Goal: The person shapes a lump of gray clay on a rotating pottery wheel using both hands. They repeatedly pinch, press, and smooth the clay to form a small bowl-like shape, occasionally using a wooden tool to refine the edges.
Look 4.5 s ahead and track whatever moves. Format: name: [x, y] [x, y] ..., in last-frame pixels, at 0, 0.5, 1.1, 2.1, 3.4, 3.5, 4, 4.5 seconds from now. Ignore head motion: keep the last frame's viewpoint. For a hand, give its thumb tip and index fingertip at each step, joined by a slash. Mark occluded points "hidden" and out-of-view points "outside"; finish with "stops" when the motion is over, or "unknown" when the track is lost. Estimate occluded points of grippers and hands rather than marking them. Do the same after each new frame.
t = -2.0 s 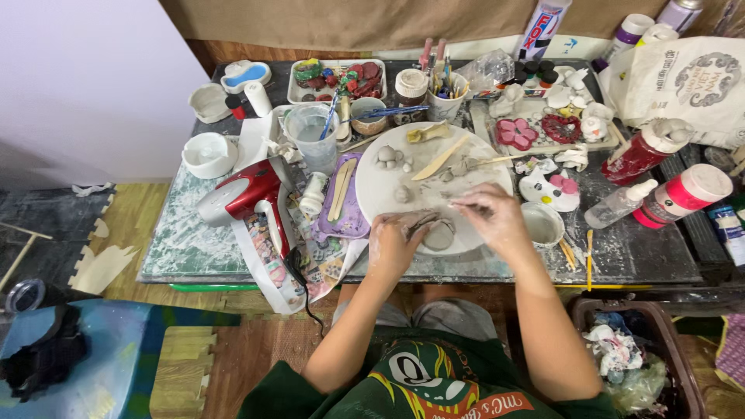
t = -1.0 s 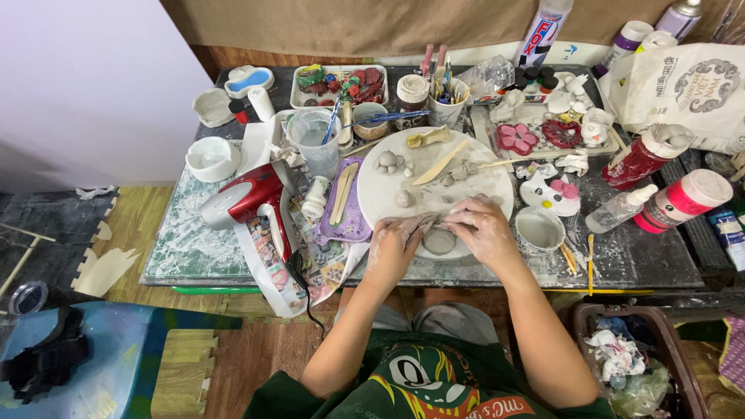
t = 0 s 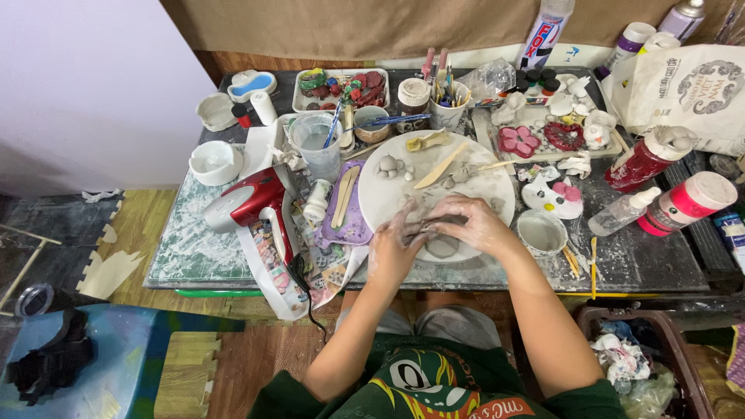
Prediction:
left hand: [429, 237]/[414, 200] [429, 236]/[429, 225] [430, 235]/[425, 214] [431, 233]/[427, 218] [446, 233]/[448, 221] [445, 231]/[446, 220] [458, 273]/[444, 211] [451, 263]/[434, 214]
right hand: [437, 229]/[430, 218] [463, 211]/[461, 205] [445, 227]/[435, 216] [454, 223]/[452, 210] [468, 240]/[473, 228] [467, 240]/[471, 227] [473, 252]/[484, 221] [466, 262]/[483, 228]

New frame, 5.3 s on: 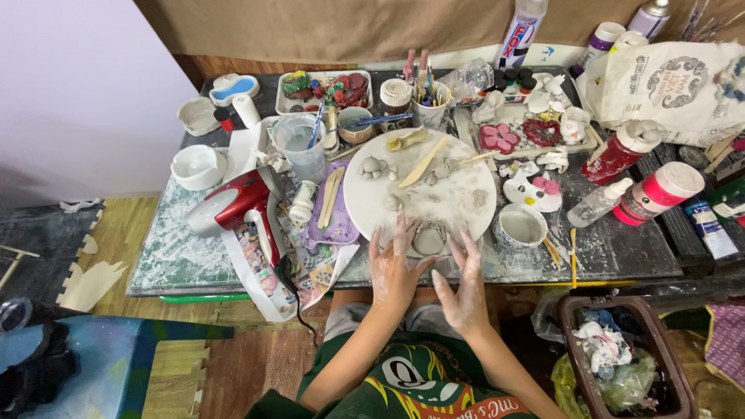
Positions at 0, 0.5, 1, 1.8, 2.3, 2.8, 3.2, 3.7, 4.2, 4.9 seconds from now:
small gray clay bowl: [428, 240] [427, 239] [426, 238] [425, 237] [431, 235] [426, 225] [428, 226] [431, 225] stops
left hand: [434, 258]/[400, 211] [436, 260]/[411, 204] [433, 257]/[399, 212] [430, 260]/[423, 213] [437, 256]/[429, 212] [423, 241]/[412, 199] [428, 245]/[422, 197] [431, 245]/[425, 198] stops
right hand: [435, 273]/[466, 234] [447, 257]/[464, 219] [441, 264]/[461, 229] [474, 209]/[482, 190] [476, 207]/[483, 190] [477, 208]/[486, 191] [478, 213]/[486, 190] [461, 216]/[462, 201] [461, 225]/[459, 203] [454, 221]/[449, 205]

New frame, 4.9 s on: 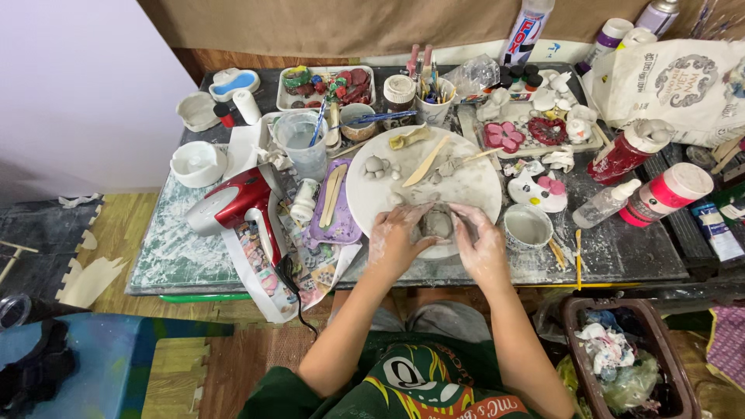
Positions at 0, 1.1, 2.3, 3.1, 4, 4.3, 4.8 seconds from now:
left hand: [438, 243]/[430, 202] [445, 241]/[432, 203] [442, 242]/[424, 200] [426, 236]/[420, 210] [439, 228]/[444, 216] [431, 214]/[443, 209] [441, 218]/[460, 203]
right hand: [458, 222]/[453, 205] [464, 229]/[462, 201] [463, 255]/[477, 216] [439, 201]/[426, 189] [448, 230]/[453, 216] [472, 226]/[472, 210] [451, 227]/[440, 221]

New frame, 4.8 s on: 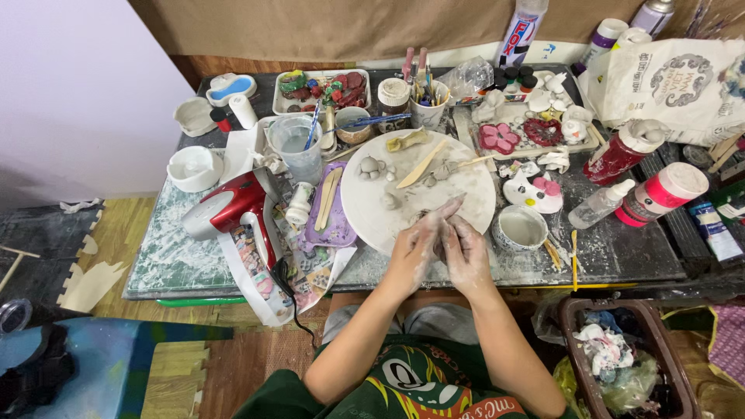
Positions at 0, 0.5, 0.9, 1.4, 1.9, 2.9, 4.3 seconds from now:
small gray clay bowl: [432, 233] [432, 233] [428, 226] [445, 224] [446, 221] [446, 223] [438, 223]
left hand: [436, 220]/[455, 205] [423, 221]/[419, 181] [426, 247]/[423, 203] [441, 244]/[438, 202] [443, 238]/[437, 197] [446, 239]/[439, 200] [437, 242]/[436, 195]
right hand: [446, 229]/[435, 223] [476, 227]/[468, 216] [457, 233]/[461, 232] [473, 234]/[472, 224] [478, 250]/[466, 225] [458, 264]/[463, 219] [460, 255]/[459, 219]

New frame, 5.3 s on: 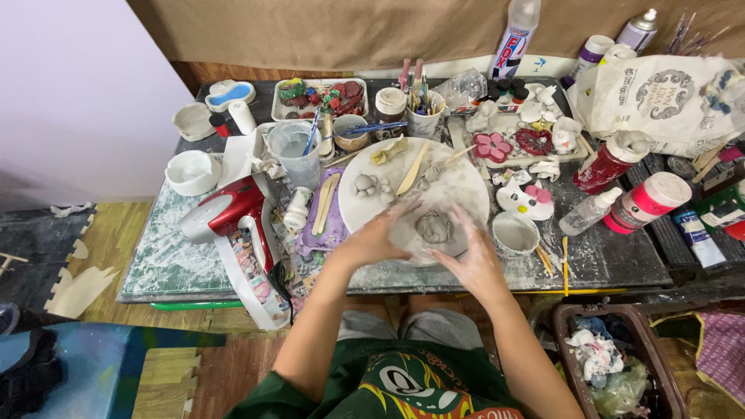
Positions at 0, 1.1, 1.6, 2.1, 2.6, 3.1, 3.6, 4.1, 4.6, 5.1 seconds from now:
small gray clay bowl: [434, 227] [431, 230] [429, 232] [432, 232] [415, 232] [402, 226] stops
left hand: [408, 262]/[419, 196] [428, 258]/[411, 200] [426, 236]/[415, 213] [426, 237]/[416, 216] [406, 238]/[405, 215] [396, 235]/[388, 197] [394, 237]/[381, 212] [397, 236]/[379, 205] [388, 219]/[383, 200] [390, 225]/[387, 214]
right hand: [431, 252]/[458, 201] [436, 244]/[451, 198] [442, 221]/[442, 204] [442, 223]/[442, 205] [441, 217]/[435, 208] [414, 243]/[416, 227] [417, 238]/[422, 224] [417, 244]/[423, 223] [438, 219]/[433, 202] [408, 220]/[409, 209]

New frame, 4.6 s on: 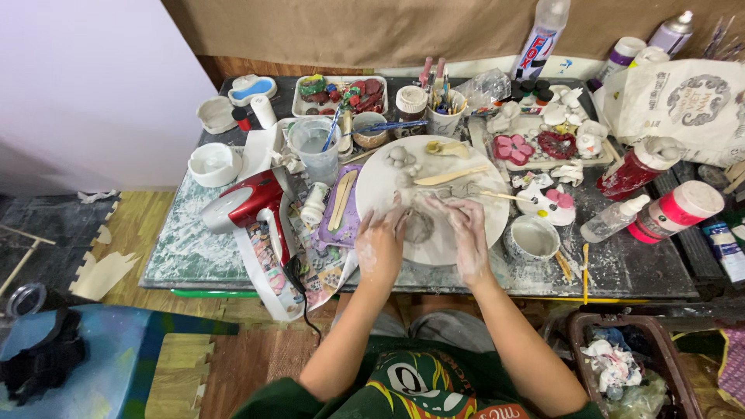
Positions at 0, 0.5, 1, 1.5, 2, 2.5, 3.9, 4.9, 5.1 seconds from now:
small gray clay bowl: [416, 226] [418, 229] [425, 231] [427, 229] [429, 233] [441, 235] stops
left hand: [404, 219]/[400, 201] [406, 226]/[403, 215] [410, 230]/[408, 219] [412, 229]/[415, 210] [421, 217]/[424, 207] [431, 221]/[440, 208] [440, 228]/[440, 216] [431, 200]/[423, 188] [426, 206]/[415, 193]
right hand: [455, 221]/[451, 205] [425, 222]/[425, 211] [433, 214]/[428, 207] [442, 214]/[440, 210] [446, 231]/[443, 223] [442, 254]/[454, 230] [447, 255]/[452, 233] [451, 219]/[455, 213] [456, 212]/[457, 217]

